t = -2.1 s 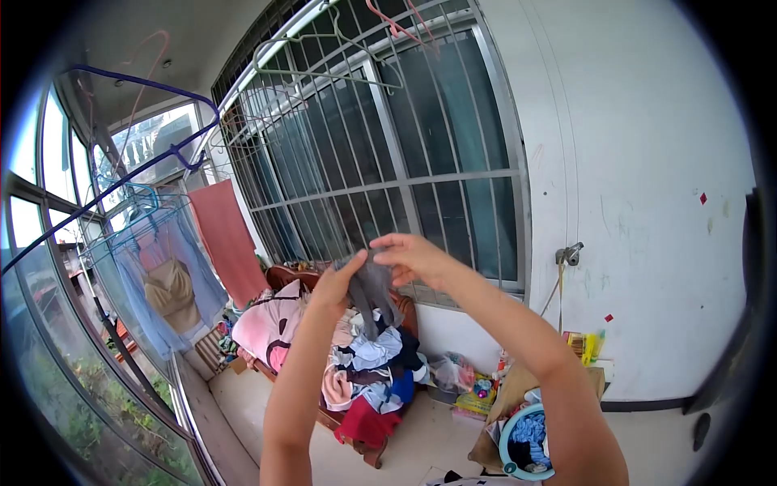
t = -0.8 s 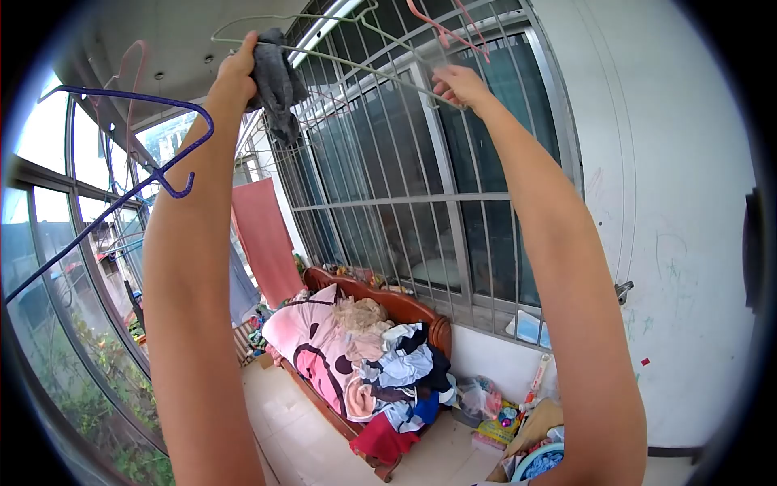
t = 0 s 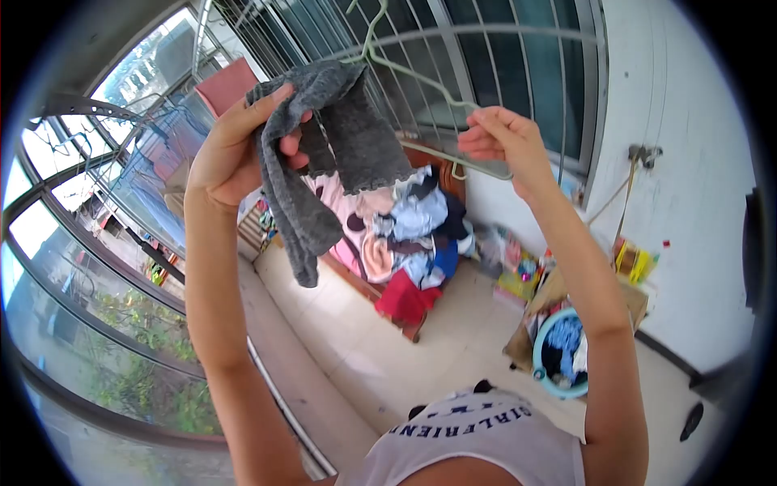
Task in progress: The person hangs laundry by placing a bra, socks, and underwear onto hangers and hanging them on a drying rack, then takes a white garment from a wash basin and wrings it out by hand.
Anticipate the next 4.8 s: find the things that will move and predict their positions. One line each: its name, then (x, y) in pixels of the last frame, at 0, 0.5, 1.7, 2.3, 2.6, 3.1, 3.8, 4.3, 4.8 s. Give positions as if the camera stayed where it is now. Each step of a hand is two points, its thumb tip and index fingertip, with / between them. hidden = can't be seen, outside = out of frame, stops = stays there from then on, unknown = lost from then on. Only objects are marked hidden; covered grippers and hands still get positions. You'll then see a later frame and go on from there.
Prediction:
dark gray sock: (354, 134) (417, 216) (389, 234) (410, 282) (417, 280) (407, 283) (406, 289) (414, 286) (423, 275)
dark gray sock: (291, 200) (387, 272) (346, 272) (386, 279) (382, 264) (379, 262) (344, 258) (354, 247) (369, 264)
pale green hanger: (391, 107) (382, 212) (404, 255) (358, 244) (366, 235) (342, 244) (347, 256) (359, 238) (369, 222)
left hand: (273, 88)/(297, 109) (405, 236)/(417, 223) (342, 206)/(369, 191) (410, 280)/(418, 255) (404, 271)/(403, 246) (407, 276)/(394, 242) (339, 229)/(361, 224) (363, 236)/(377, 240) (379, 251)/(383, 246)
right hand: (483, 112)/(470, 123) (478, 221)/(462, 225) (468, 263)/(455, 272) (460, 249)/(449, 253) (466, 240)/(454, 246) (450, 251)/(442, 254) (450, 245)/(441, 250) (462, 240)/(450, 243) (479, 232)/(464, 238)

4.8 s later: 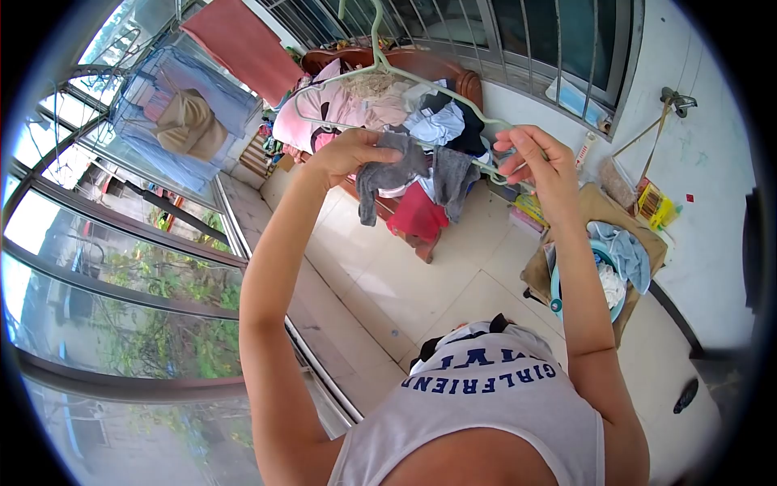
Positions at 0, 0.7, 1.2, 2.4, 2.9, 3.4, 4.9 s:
dark gray sock: (453, 180) (457, 185) (477, 164) outside hidden hidden hidden
dark gray sock: (386, 170) (386, 152) (406, 152) (335, 1) hidden hidden hidden
pale green hanger: (392, 104) (387, 105) (402, 94) outside hidden hidden hidden
left hand: (398, 155)/(402, 150) (366, 123)/(358, 119) (371, 140)/(381, 128) outside unknown
right hand: (520, 133)/(500, 139) (534, 127)/(515, 129) (550, 103)/(532, 108) unknown

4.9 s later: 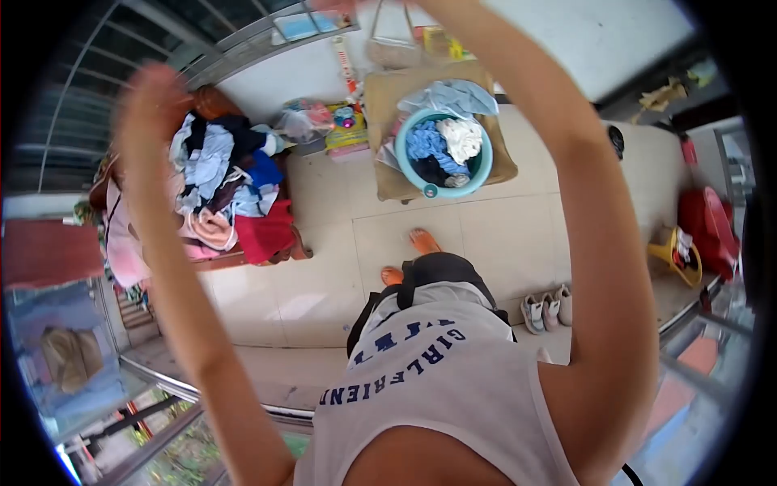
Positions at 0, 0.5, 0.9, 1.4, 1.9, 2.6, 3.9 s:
pale gray-green underwear: (456, 181) (456, 181) (455, 180) (454, 182) (475, 134) (478, 111) (333, 163)
left hand: (158, 82)/(164, 70) (426, 205)/(429, 207) (450, 190)/(452, 194) (448, 186)/(451, 190) (467, 139)/(469, 141) (483, 101)/(484, 111) (297, 183)/(294, 172)
right hand: outside/(318, 2) (462, 195)/(459, 193) (460, 193)/(463, 193) (458, 197)/(459, 192) (495, 142)/(489, 142) (478, 87)/(455, 92) (363, 121)/(357, 120)

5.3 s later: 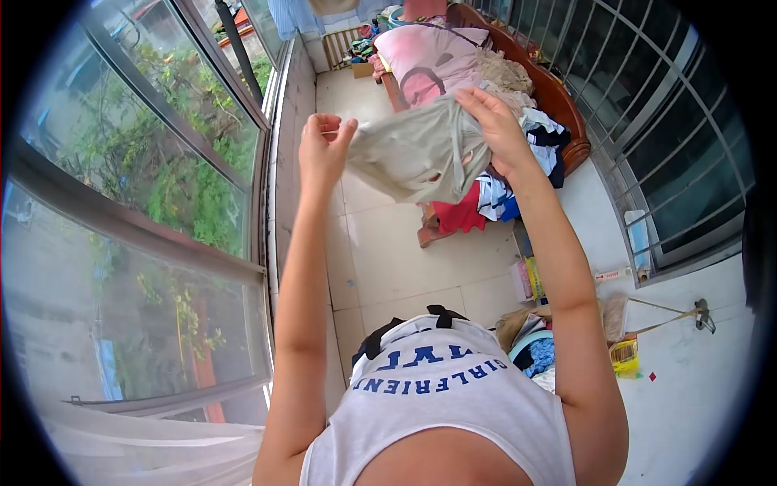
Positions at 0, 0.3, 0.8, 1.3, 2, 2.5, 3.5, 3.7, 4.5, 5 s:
pale gray-green underwear: (415, 151) (442, 161) (414, 126) (418, 122) (399, 150) (405, 141) (326, 65) (309, 54) outside outside
left hand: (351, 121)/(338, 126) (411, 132)/(404, 133) (304, 112)/(313, 110) (309, 87)/(334, 74) (376, 83)/(389, 66) (371, 108)/(366, 100) (301, 33)/(308, 25) (277, 19)/(289, 16) outside outside
right hand: (462, 91)/(450, 98) (440, 120)/(432, 113) (506, 106)/(500, 100) (509, 92)/(502, 96) (435, 140)/(418, 129) (423, 104)/(415, 95) (315, 29)/(309, 31) (302, 34)/(294, 33) outside outside

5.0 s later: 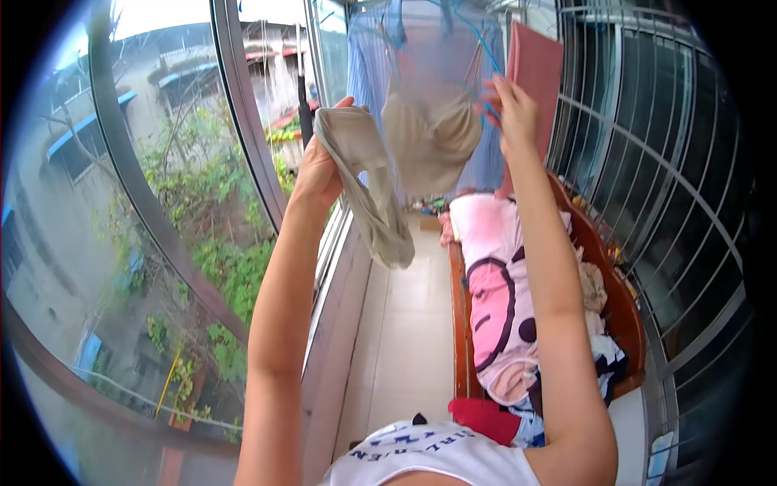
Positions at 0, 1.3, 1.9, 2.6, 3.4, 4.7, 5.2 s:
pale gray-green underwear: (368, 185) (367, 315) (358, 319) (396, 292) (394, 293) (393, 302) (381, 324)
blue wire hanger: (431, 55) (395, 280) (389, 274) (368, 283) (384, 298) (390, 307) (387, 311)
left hand: (328, 117)/(352, 105) (384, 267)/(386, 269) (356, 249)/(364, 262) (315, 256)/(321, 273) (324, 269)/(325, 289) (314, 273)/(321, 290) (319, 276)/(328, 298)
right hand: (499, 78)/(487, 86) (431, 308)/(435, 305) (383, 346)/(382, 335) (485, 244)/(481, 243) (468, 238)/(448, 258) (479, 256)/(473, 253) (463, 280)/(454, 263)

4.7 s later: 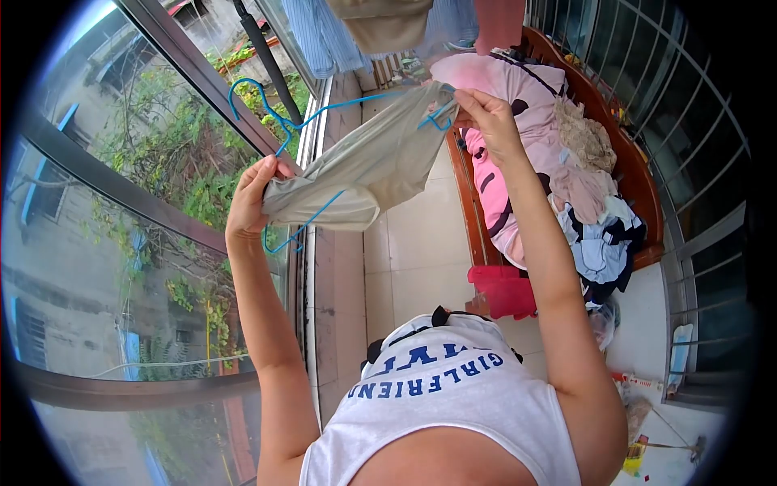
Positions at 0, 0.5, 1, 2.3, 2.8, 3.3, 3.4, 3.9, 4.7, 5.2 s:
pale gray-green underwear: (367, 164) (360, 193) (352, 196) (356, 156) (356, 150) (360, 151) (358, 147) (364, 144) (369, 152) (339, 156)
blue wire hanger: (334, 156) (338, 161) (341, 164) (365, 137) (357, 129) (356, 124) (355, 124) (363, 108) (364, 119) (331, 124)
left hand: (271, 158)/(285, 173) (276, 159)/(293, 179) (297, 158)/(310, 178) (282, 135)/(293, 138) (276, 144)/(280, 147) (270, 146)/(276, 144) (269, 146)/(275, 144) (261, 139)/(269, 133) (282, 142)/(286, 142) (396, 130)/(389, 114)
right hand: (458, 95)/(451, 95) (446, 126)/(431, 109) (434, 127)/(431, 121) (432, 125)/(438, 125) (453, 106)/(464, 113) (462, 99)/(457, 98) (466, 95)/(456, 94) (455, 98)/(455, 102) (448, 110)/(448, 106) (427, 116)/(421, 108)

